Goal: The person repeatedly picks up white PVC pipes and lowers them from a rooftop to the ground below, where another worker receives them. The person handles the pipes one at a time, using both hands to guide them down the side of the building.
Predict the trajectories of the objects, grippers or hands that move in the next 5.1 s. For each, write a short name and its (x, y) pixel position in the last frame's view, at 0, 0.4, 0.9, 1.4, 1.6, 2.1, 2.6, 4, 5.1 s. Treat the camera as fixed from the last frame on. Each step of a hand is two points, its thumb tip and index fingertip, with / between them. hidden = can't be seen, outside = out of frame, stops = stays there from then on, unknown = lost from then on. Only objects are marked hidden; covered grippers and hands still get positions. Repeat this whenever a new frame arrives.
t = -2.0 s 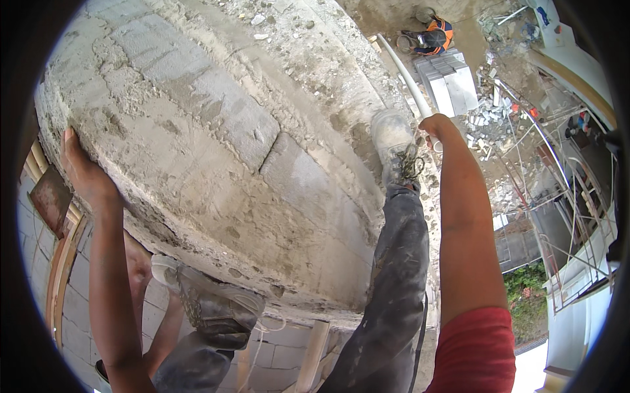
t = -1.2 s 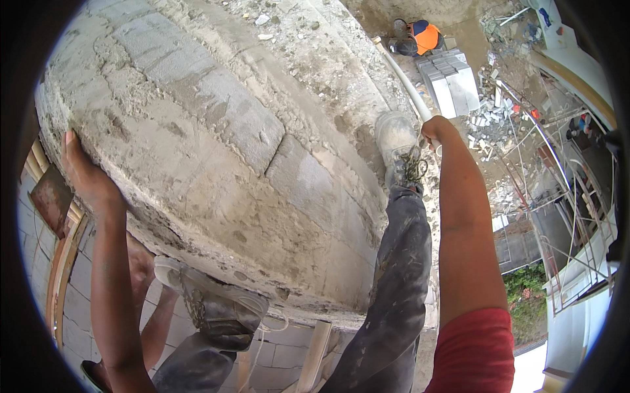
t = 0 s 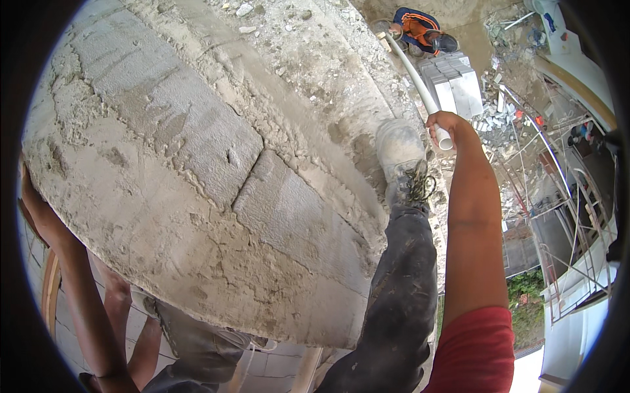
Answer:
long white PVC pipe: (419, 84) (413, 82) (456, 122) outside outside hidden hidden hidden hidden
mortar bucket with green handle grip: (382, 33) (374, 35) outside hidden hidden hidden hidden hidden (69, 328)
left hand: (54, 168)/(30, 155) (50, 169)/(30, 152) (47, 142)/(39, 146) (458, 371)/(517, 347) outside/(492, 385) unknown
right hand: (428, 125)/(429, 126) (421, 119)/(421, 120) (481, 196)/(483, 200) unknown

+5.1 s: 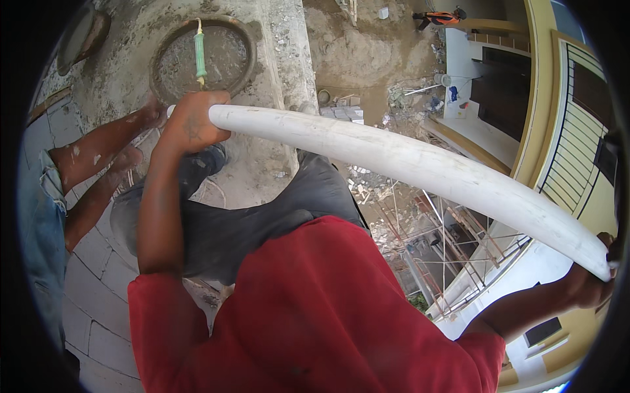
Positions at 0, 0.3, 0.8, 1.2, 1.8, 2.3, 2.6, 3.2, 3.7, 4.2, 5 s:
long white PVC pipe: (404, 159) (418, 197) (478, 220) (495, 260) (544, 161) (456, 230) (414, 230) (426, 240) (438, 239) (426, 204) (395, 158)
left hand: (226, 130)/(220, 116) (222, 174)/(217, 161) (390, 176)/(391, 140) (486, 313)/(525, 281) (429, 179)/(437, 156) (395, 193)/(399, 177) (393, 205)/(402, 188) (393, 197)/(400, 182) (412, 199)/(416, 191) (414, 186)/(422, 179) (271, 104)/(265, 98)

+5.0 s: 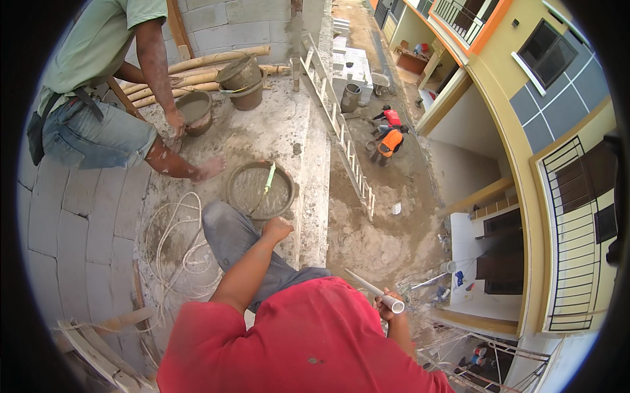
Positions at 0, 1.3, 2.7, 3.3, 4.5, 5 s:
long white PVC pipe: (377, 292) (381, 327) (392, 321) hidden hidden (351, 301)
left hand: (295, 229)/(291, 226) (418, 314)/(498, 299) (204, 236)/(220, 215) (245, 227)/(244, 213) (239, 231)/(233, 207) (241, 209)/(242, 197)
right hand: (387, 291)/(382, 291) (378, 309)/(376, 304) (375, 311)/(375, 307) (375, 308)/(375, 305) (371, 312)/(369, 311) (347, 314)/(345, 318)

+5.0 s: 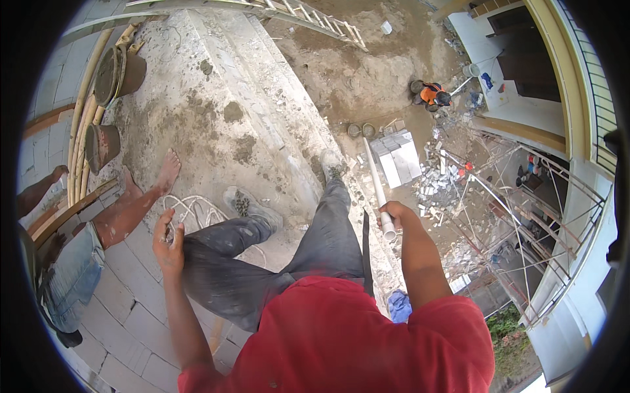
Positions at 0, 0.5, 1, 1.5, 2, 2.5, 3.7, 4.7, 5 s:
long white PVC pipe: (378, 189) (353, 153) (344, 146) (345, 139) (342, 142) (340, 142) (346, 145) (349, 148) (360, 139)
mortar bucket with pale handle grip: hidden hidden hidden hidden hidden hidden (336, 125) (328, 123) (317, 111)
left hand: (179, 227)/(170, 213) (239, 107)/(232, 93) (239, 108)/(238, 95) (233, 106)/(233, 95) (228, 105)/(230, 99) (228, 107)/(231, 103) unknown
right hand: (379, 209)/(380, 211) (356, 172)/(359, 178) (352, 164)/(353, 166) (346, 157)/(349, 157) (349, 161)/(349, 161) (347, 160)/(350, 161) (347, 156)/(348, 157) (358, 164)/(359, 166) (386, 161)/(389, 164)

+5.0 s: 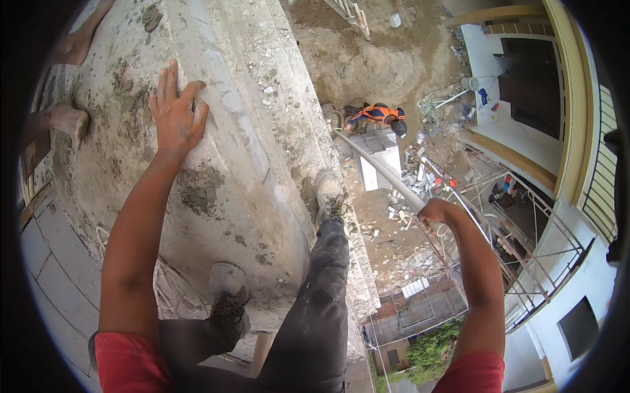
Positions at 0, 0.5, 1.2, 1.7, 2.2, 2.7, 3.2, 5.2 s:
long white PVC pipe: (389, 177) (483, 321) (535, 306) (533, 337) outside hidden hidden hidden
mortar bucket with pale handle grip: (332, 120) (219, 136) (247, 88) (235, 126) (248, 226) hidden hidden (84, 194)
left hand: (199, 102)/(199, 85) (268, 126)/(265, 76) outside/(537, 385) unknown

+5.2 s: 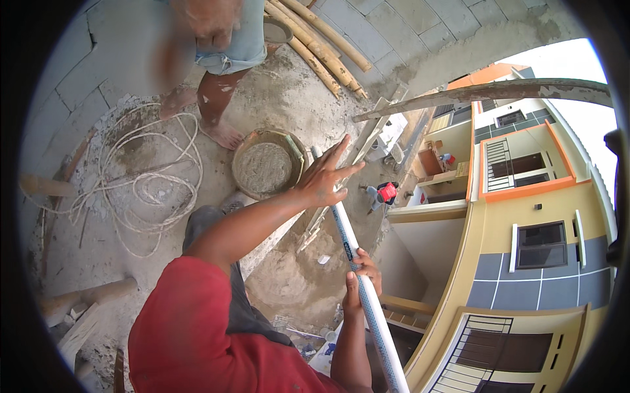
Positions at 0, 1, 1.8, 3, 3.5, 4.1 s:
long white PVC pipe: (360, 270) (330, 364) (370, 383) (353, 374) (347, 341) (352, 357)
left hand: (344, 191)/(366, 167) (349, 244)/(354, 244) (319, 296)/(326, 289) (346, 285)/(348, 285) (333, 299)/(337, 298) (313, 314)/(322, 313)
right hand: (349, 273)/(358, 274) (316, 324)/(327, 321) outside outside (372, 390)/(373, 391) outside

